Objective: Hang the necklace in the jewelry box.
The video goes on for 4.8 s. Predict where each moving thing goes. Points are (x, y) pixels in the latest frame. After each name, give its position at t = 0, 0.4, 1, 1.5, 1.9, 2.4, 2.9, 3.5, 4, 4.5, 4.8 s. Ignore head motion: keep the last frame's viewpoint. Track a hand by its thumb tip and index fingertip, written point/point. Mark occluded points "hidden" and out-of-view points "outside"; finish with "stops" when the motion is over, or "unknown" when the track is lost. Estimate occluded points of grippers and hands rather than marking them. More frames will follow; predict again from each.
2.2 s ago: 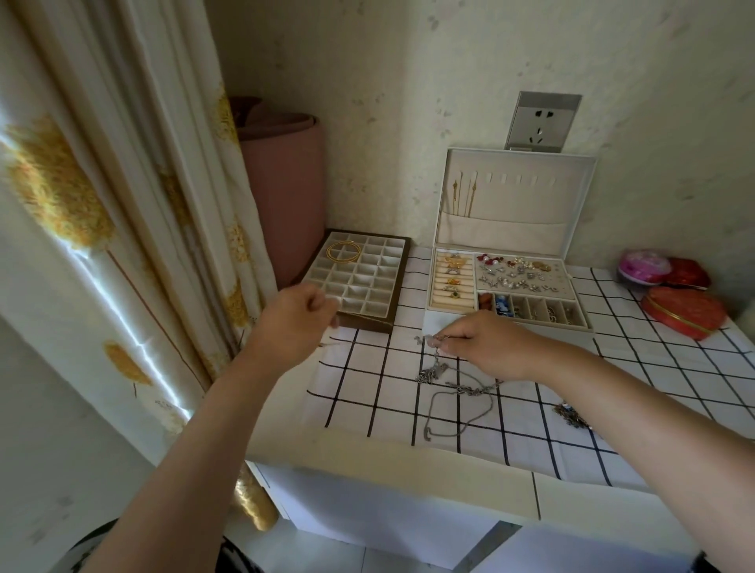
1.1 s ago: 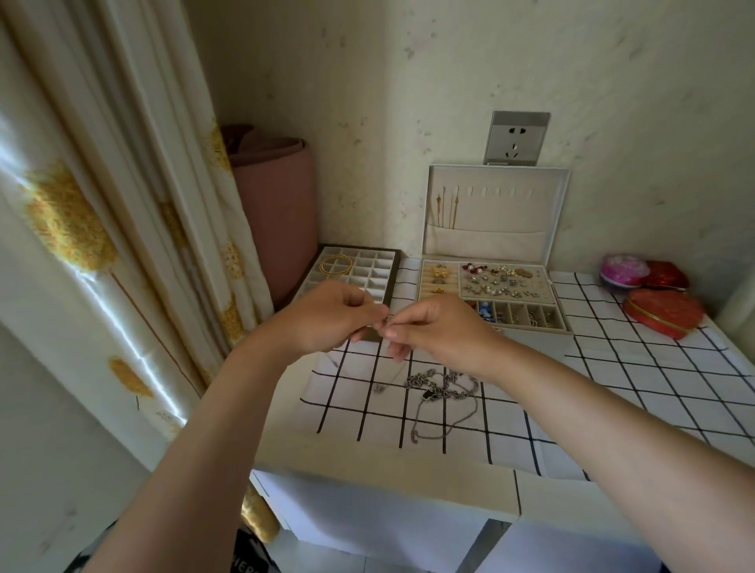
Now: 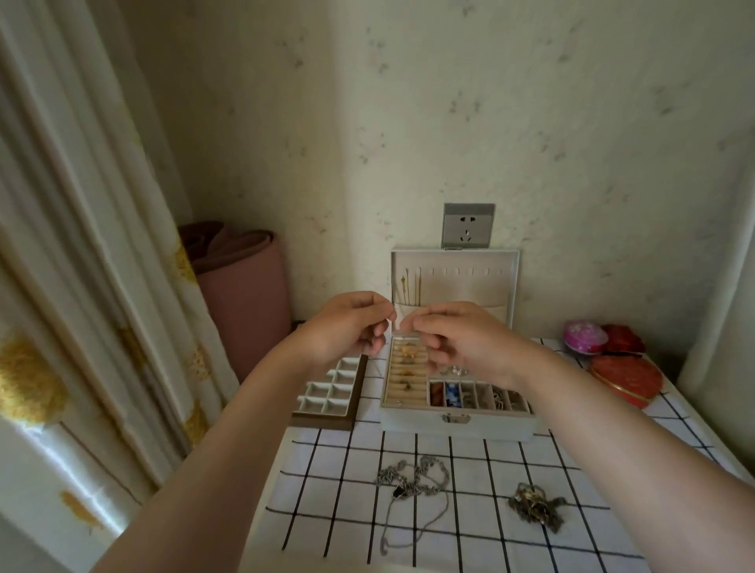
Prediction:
thin silver pendant necklace: (396, 332) (421, 277) (431, 279) (431, 283) (437, 301) (439, 301) (431, 283) stops
layered silver necklace with black pendant: (413, 487) (413, 487) (413, 487) (413, 487) (413, 487) (413, 487) (413, 487) (413, 487) (413, 487) (429, 471) (442, 476)
left hand: (392, 307)/(393, 324) (405, 273)/(404, 287) (417, 268)/(410, 286) (424, 276)/(433, 286) (427, 294)/(435, 291) (418, 320)/(427, 293) (418, 316)/(428, 296) (419, 318)/(427, 304) (410, 427)/(416, 432) (430, 532)/(427, 520) (447, 500)/(444, 498)
right hand: (413, 325)/(399, 333) (436, 267)/(434, 275) (438, 259)/(445, 269) (425, 298)/(416, 304) (431, 313)/(433, 325) (438, 265)/(433, 276) (434, 300)/(436, 311) (439, 315)/(427, 308) (422, 445)/(415, 447) (442, 517)/(442, 520) (437, 463)/(442, 477)

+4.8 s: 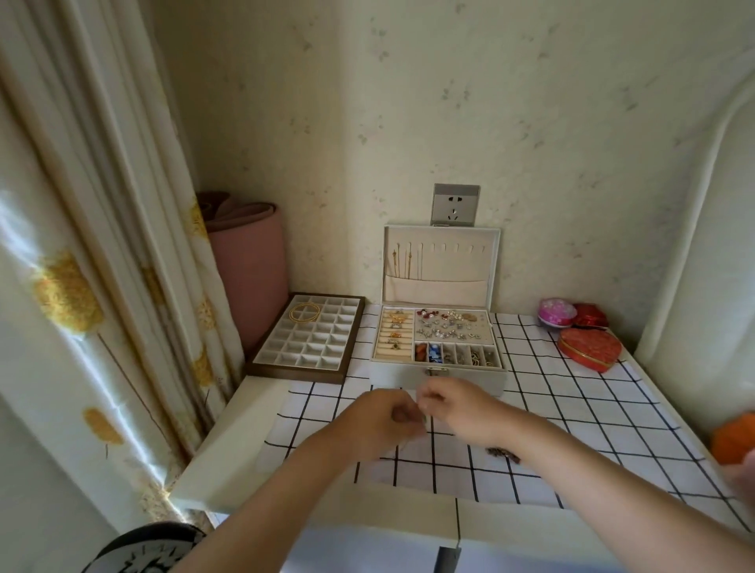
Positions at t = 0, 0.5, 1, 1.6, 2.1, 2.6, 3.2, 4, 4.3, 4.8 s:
layered silver necklace with black pendant: (422, 422) (398, 420) (400, 417) (402, 419) (401, 419) (412, 426) (404, 426) (405, 426) (421, 395) (428, 364)
left hand: (425, 429)/(422, 428) (419, 361)/(413, 365) (413, 333)/(416, 337) (406, 346)/(408, 361) (328, 296)/(308, 320) (280, 266)/(284, 275) (396, 324)/(417, 310) (400, 303)/(395, 334) (369, 283)/(369, 309) (390, 236)/(392, 243)
right hand: (417, 400)/(422, 413) (409, 347)/(407, 354) (411, 324)/(409, 316) (410, 338)/(404, 334) (418, 326)/(448, 346) (441, 312)/(472, 338) (415, 340)/(407, 354) (429, 313)/(443, 333) (461, 284)/(486, 312) (474, 256)/(486, 267)

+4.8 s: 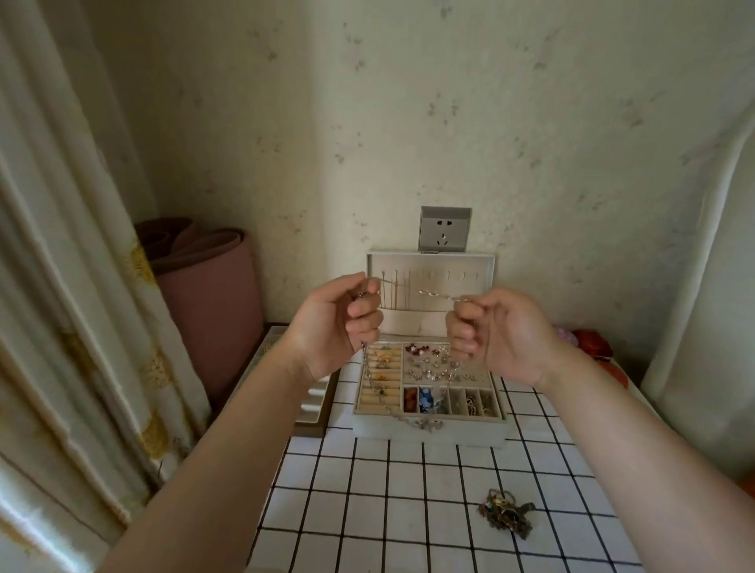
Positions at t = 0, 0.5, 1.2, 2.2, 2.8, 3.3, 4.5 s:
layered silver necklace with black pendant: (419, 419) (425, 333) (422, 334) (435, 329) (438, 337) (426, 307) (434, 299)
left hand: (370, 281)/(372, 292) (401, 252)/(396, 258) (413, 262)/(409, 280) (421, 255)/(419, 264) (413, 266)/(411, 288) (424, 291)/(430, 292) (437, 309)/(442, 320)
right hand: (469, 302)/(483, 318) (433, 249)/(456, 269) (443, 259)/(448, 289) (437, 265)/(430, 275) (427, 267)/(434, 284) (412, 318)/(419, 328) (435, 303)/(434, 313)

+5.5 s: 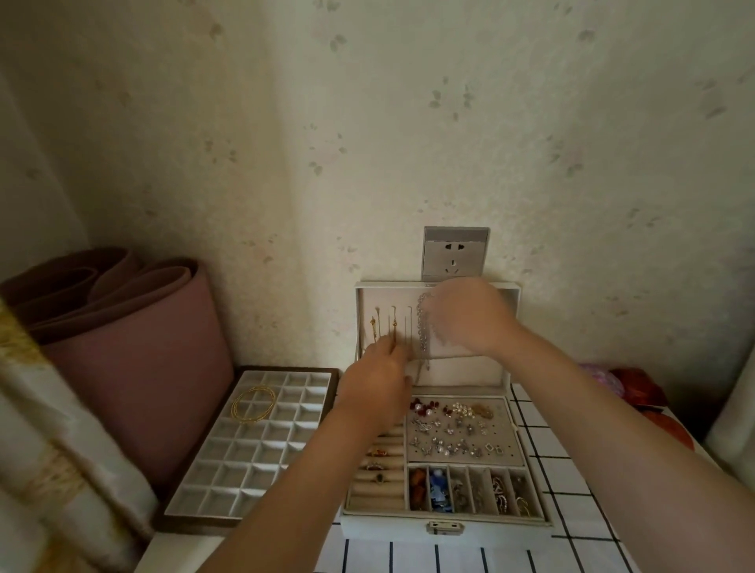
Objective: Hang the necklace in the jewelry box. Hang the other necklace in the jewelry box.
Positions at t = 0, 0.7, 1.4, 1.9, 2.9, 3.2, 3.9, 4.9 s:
left hand: (406, 373)/(410, 342) (397, 373)/(403, 357) (413, 374)/(413, 346) (488, 456)/(490, 442) outside outside outside outside
right hand: (428, 298)/(429, 315) (425, 367)/(427, 376) (432, 370)/(425, 370) (502, 461)/(486, 458) outside (462, 562)/outside outside outside

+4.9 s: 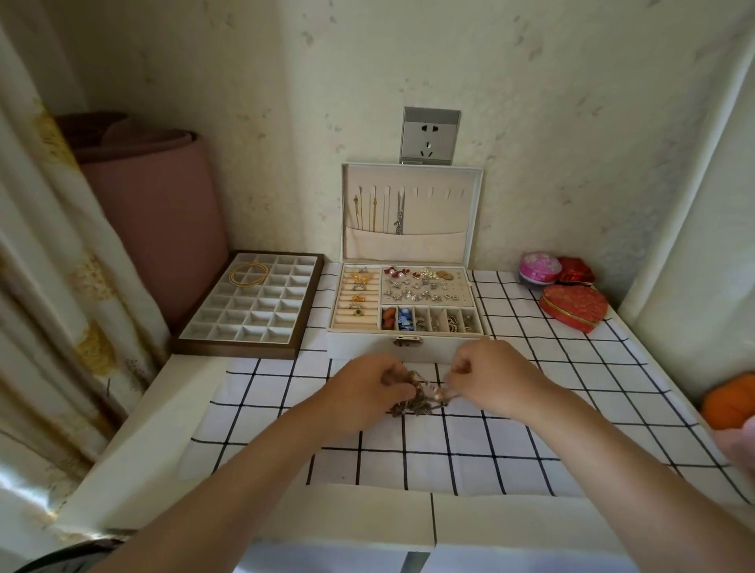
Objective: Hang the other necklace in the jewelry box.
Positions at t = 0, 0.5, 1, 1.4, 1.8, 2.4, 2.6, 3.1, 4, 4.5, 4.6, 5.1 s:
smooth metal chain necklace: hidden hidden hidden hidden hidden (432, 362) (438, 365) (446, 401) (407, 404) (454, 415) (450, 405) (432, 421)
tangled bunch of bronze chains: (419, 399) (413, 395) (422, 407) (422, 406) (437, 417) (408, 395) (413, 394) (381, 401) (393, 398) (381, 398) (379, 398) (367, 397)
left hand: (414, 387)/(414, 385) (415, 360)/(423, 382) (390, 399)/(377, 395) (375, 398)/(364, 380) (427, 399)/(428, 394) (402, 368)/(406, 379) (403, 374)/(404, 382) (372, 378)/(349, 409) (405, 397)/(414, 389) (397, 398)/(400, 403) (396, 379)/(398, 387) (369, 365)/(373, 369)
right hand: (446, 377)/(456, 387) (423, 373)/(424, 385) (432, 403)/(449, 414) (460, 383)/(447, 382) (416, 406)/(435, 411) (459, 346)/(454, 349) (481, 330)/(481, 328) (458, 355)/(460, 363) (406, 406)/(409, 407) (426, 378)/(422, 387) (432, 363)/(417, 377) (428, 387)/(434, 392)

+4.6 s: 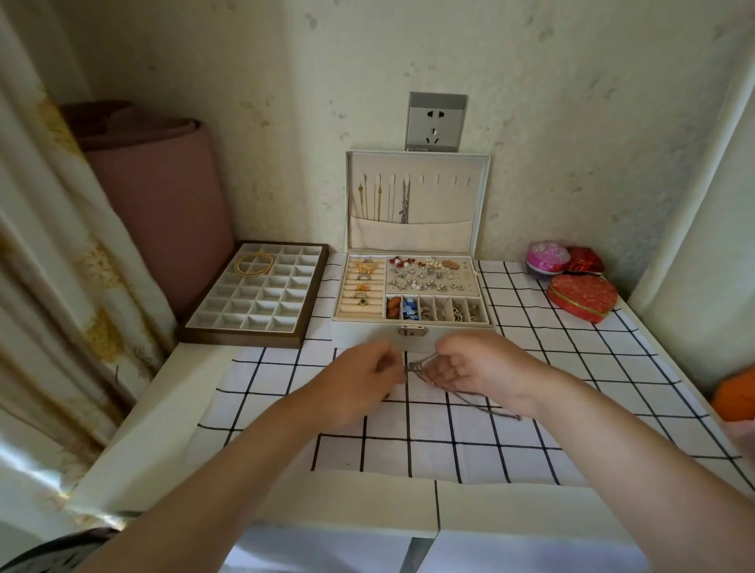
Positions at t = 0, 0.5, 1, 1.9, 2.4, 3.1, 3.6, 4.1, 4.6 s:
smooth metal chain necklace: (454, 393) (436, 409) (459, 401) (436, 348) (428, 244) (418, 243) (422, 213) (434, 216) (433, 200)
tangled bunch of bronze chains: (383, 386) (371, 385) (368, 387) (337, 389) (337, 389) hidden hidden hidden hidden
left hand: (400, 367)/(402, 375) (374, 354)/(377, 358) (366, 376)/(386, 371) (419, 251)/(424, 271) (418, 167)/(404, 190) (409, 174)/(407, 200) (410, 193)/(411, 209) (419, 210)/(420, 218) (438, 211)/(446, 214)
right hand: (437, 352)/(422, 365) (433, 376)/(438, 381) (469, 366)/(453, 372) (444, 260)/(439, 267) (442, 162)/(443, 165) (430, 168)/(436, 179) (423, 195)/(427, 214) (426, 192)/(422, 199) (434, 198)/(435, 210)

